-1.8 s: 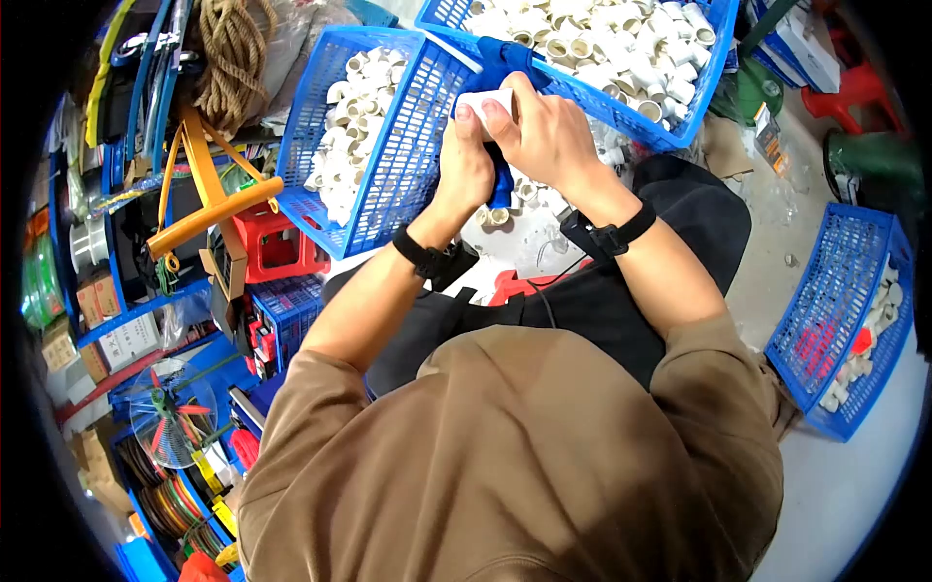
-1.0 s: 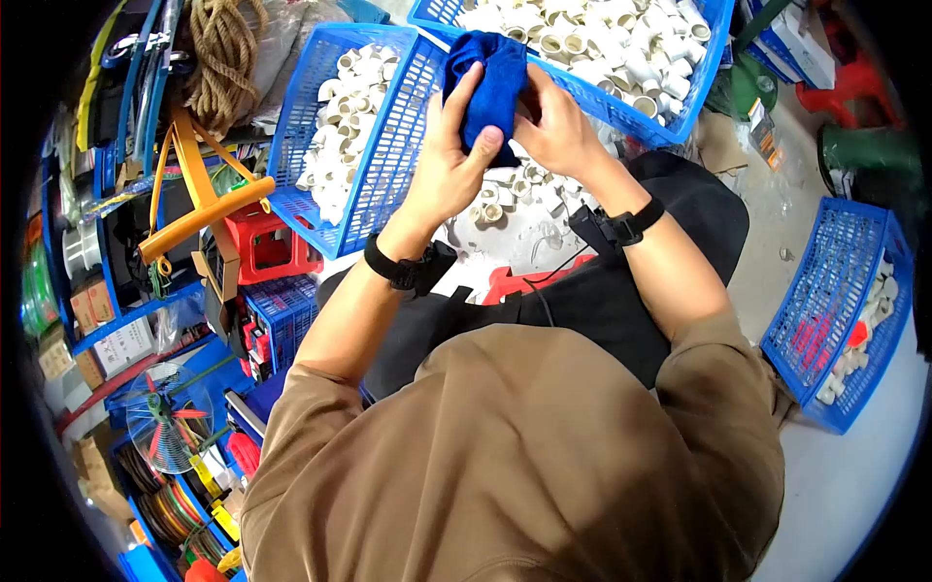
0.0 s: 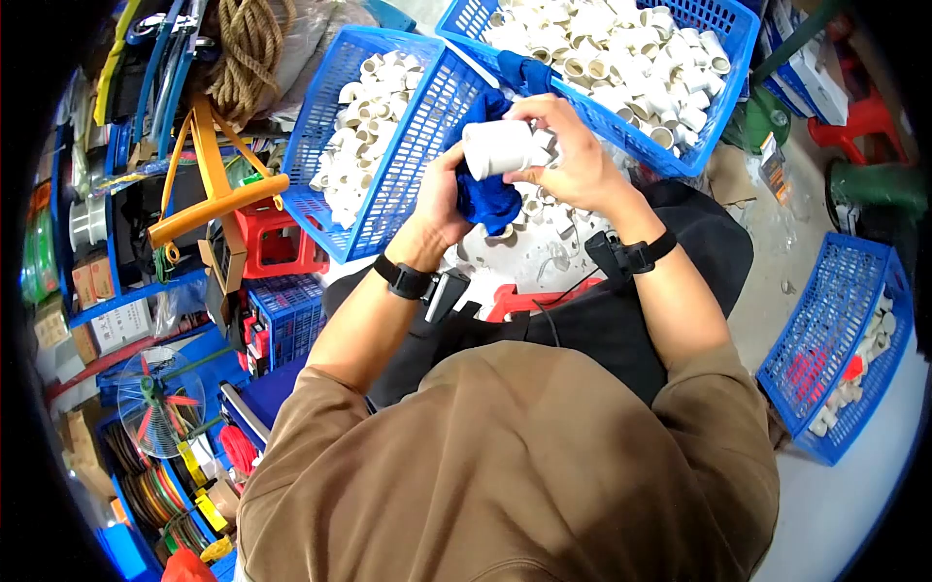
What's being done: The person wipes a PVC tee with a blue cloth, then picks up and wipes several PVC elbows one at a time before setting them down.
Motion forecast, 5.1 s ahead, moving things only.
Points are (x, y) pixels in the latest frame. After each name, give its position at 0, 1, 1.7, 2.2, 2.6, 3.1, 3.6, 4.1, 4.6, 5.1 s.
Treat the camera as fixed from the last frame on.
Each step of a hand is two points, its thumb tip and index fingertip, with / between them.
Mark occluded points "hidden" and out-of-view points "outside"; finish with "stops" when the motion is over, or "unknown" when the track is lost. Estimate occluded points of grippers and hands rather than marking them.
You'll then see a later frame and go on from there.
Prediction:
blue cloth: (486, 186) (507, 136) (517, 151) (547, 161) (535, 142) (537, 140) (342, 150) (382, 258) (353, 287) (334, 301)
white PVC tee: (504, 148) (538, 159) hidden hidden hidden hidden hidden hidden hidden hidden
white PVC elbow: hidden hidden hidden hidden hidden hidden hidden (357, 265) (320, 277) (297, 334)
left hand: (473, 136)/(496, 131) (489, 124)/(490, 114) (510, 162)/(502, 109) (524, 125)/(515, 119) (543, 121)/(538, 119) (494, 128)/(495, 129) (377, 164)/(382, 140) (344, 236)/(330, 226) (270, 276)/(303, 215) (268, 381)/(252, 275)
right hand: (511, 172)/(515, 116) (516, 175)/(532, 153) (514, 143)/(516, 142) (537, 145)/(552, 154) (525, 148)/(541, 153) (533, 133)/(548, 137) (360, 186)/(329, 150) (352, 201)/(350, 188) (323, 241)/(334, 226) (293, 278)/(311, 227)

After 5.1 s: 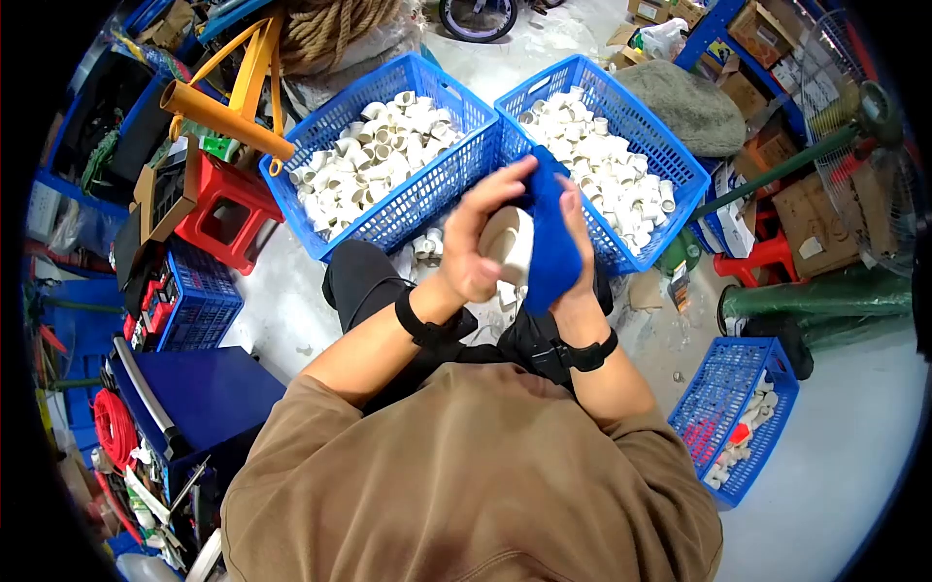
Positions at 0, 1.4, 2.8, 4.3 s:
blue cloth: (552, 233) (534, 218) (567, 234) (504, 176)
white PVC elbow: (507, 244) (491, 209) (567, 189) hidden
left hand: (491, 266)/(520, 173) (460, 182)/(508, 172) (501, 171)/(552, 194) (488, 152)/(500, 153)
right hand: (567, 197)/(544, 178) (537, 192)/(530, 182) (571, 219)/(588, 173) (522, 176)/(528, 173)

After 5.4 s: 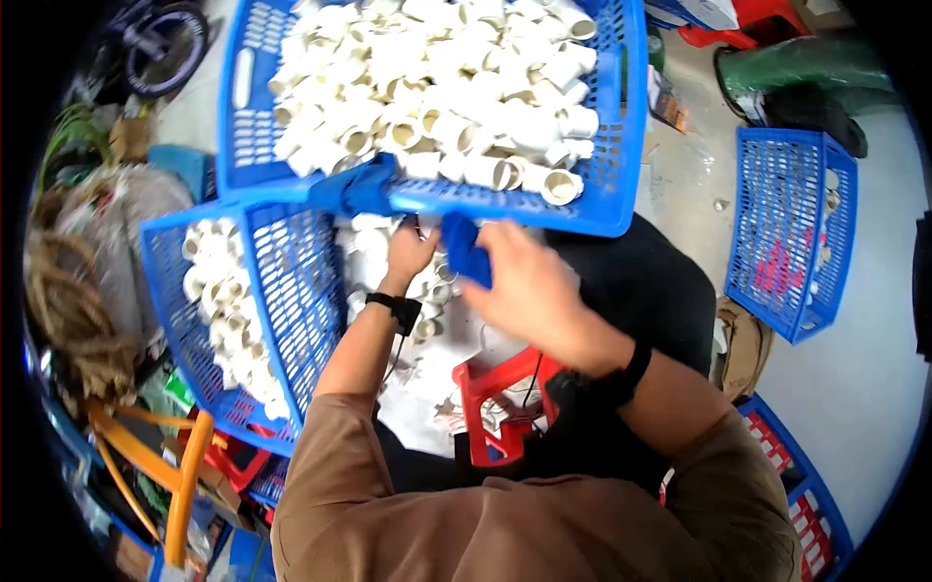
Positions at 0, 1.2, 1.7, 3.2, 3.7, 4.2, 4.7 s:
blue cloth: (466, 250) (458, 456) (488, 458) (540, 253) (714, 189) (617, 193) (555, 202)
white PVC elbow: hidden (401, 454) (471, 512) (375, 283) hidden hidden hidden
left hand: (438, 229)/(427, 214) (342, 445)/(353, 404) (512, 547)/(378, 449) (309, 294)/(363, 244) (438, 227)/(436, 232) (453, 206)/(439, 192) (443, 230)/(429, 226)
right hand: (468, 283)/(483, 246) (464, 489)/(430, 416) (512, 497)/(435, 436) (576, 231)/(517, 217) (784, 196)/(745, 128) (741, 190)/(630, 108) (613, 234)/(561, 173)

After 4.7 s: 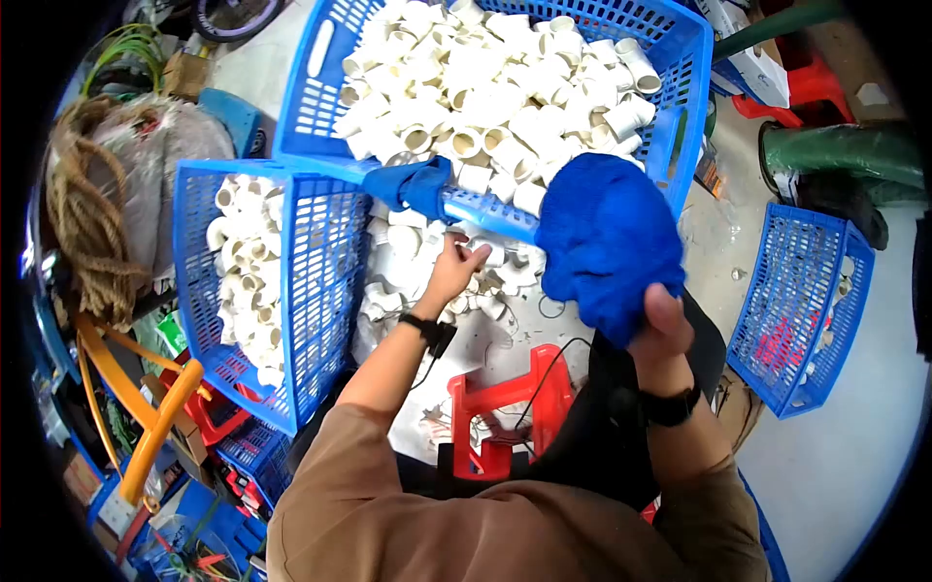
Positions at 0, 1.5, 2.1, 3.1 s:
blue cloth: (609, 244) (552, 280) (470, 350) (558, 446)
white PVC elbow: hidden (515, 259) (428, 363) (515, 456)
left hand: (479, 244)/(466, 237) (286, 345)/(261, 273) (406, 382)/(382, 329) (504, 465)/(492, 434)
right hand: (653, 283)/(617, 220) (568, 248)/(548, 212) (485, 351)/(458, 293) (560, 436)/(521, 408)

